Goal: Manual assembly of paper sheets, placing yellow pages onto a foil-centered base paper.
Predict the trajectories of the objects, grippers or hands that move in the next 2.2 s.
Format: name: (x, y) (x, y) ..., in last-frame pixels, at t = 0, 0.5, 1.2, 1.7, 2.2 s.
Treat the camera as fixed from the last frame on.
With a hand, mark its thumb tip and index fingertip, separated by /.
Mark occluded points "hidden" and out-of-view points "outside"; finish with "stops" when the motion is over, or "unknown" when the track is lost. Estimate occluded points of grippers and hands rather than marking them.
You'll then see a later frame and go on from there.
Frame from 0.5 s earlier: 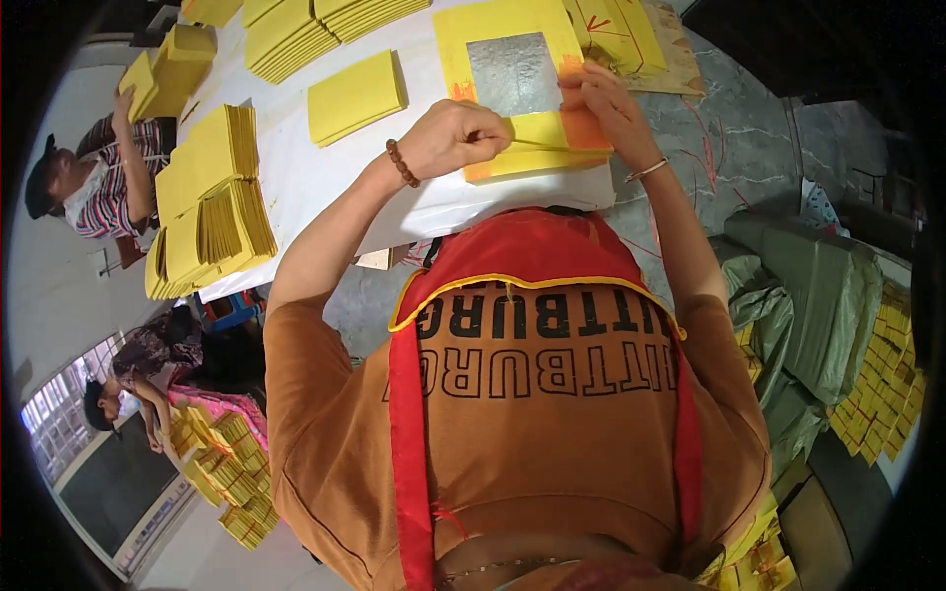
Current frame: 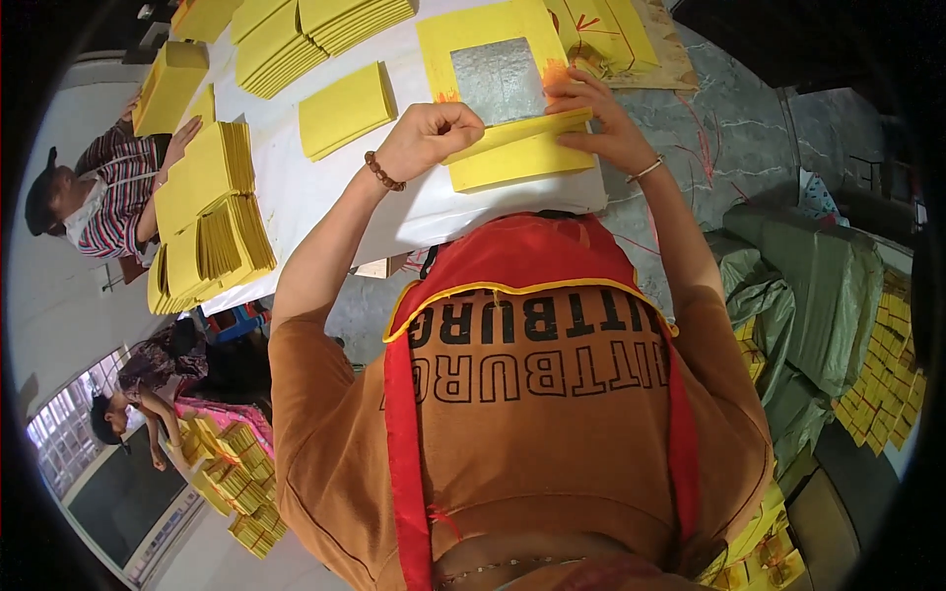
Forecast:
left hand: (474, 134)/(476, 140) (504, 183)/(527, 150) (494, 160)/(502, 139) (441, 129)/(472, 109) (447, 102)/(442, 103)
right hand: (559, 145)/(549, 113) (566, 128)/(550, 111) (572, 135)/(555, 114) (560, 113)/(553, 93) (560, 98)/(552, 84)

